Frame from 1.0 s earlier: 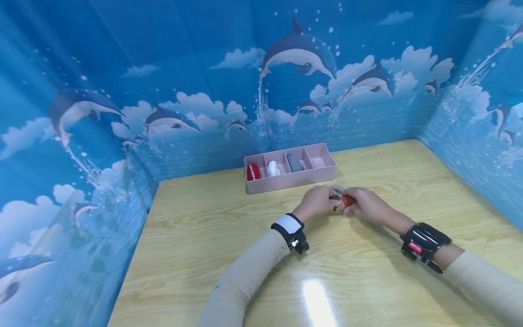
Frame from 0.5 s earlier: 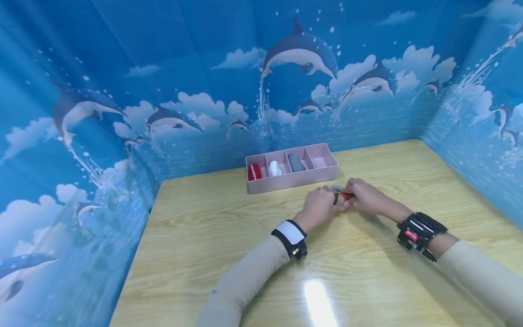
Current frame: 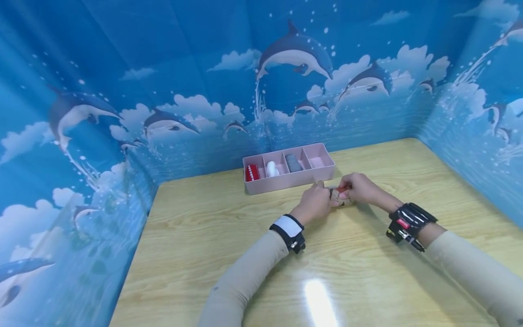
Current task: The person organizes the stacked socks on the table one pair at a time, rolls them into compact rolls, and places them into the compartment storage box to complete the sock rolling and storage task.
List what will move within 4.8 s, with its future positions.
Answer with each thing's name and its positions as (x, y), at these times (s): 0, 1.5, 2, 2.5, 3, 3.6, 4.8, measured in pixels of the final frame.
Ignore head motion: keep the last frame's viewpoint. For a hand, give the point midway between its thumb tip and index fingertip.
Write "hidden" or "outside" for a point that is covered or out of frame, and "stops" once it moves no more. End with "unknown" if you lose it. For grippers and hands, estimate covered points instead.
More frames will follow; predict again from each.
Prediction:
rolled orange, brown and beige socks: (338, 194) (333, 188) (330, 189) (329, 192) (324, 194) (317, 147) (312, 159)
left hand: (332, 202) (325, 193) (322, 198) (322, 199) (256, 165) (242, 175) (243, 175)
right hand: (339, 195) (330, 194) (323, 191) (330, 198) (331, 200) (323, 158) (310, 163)

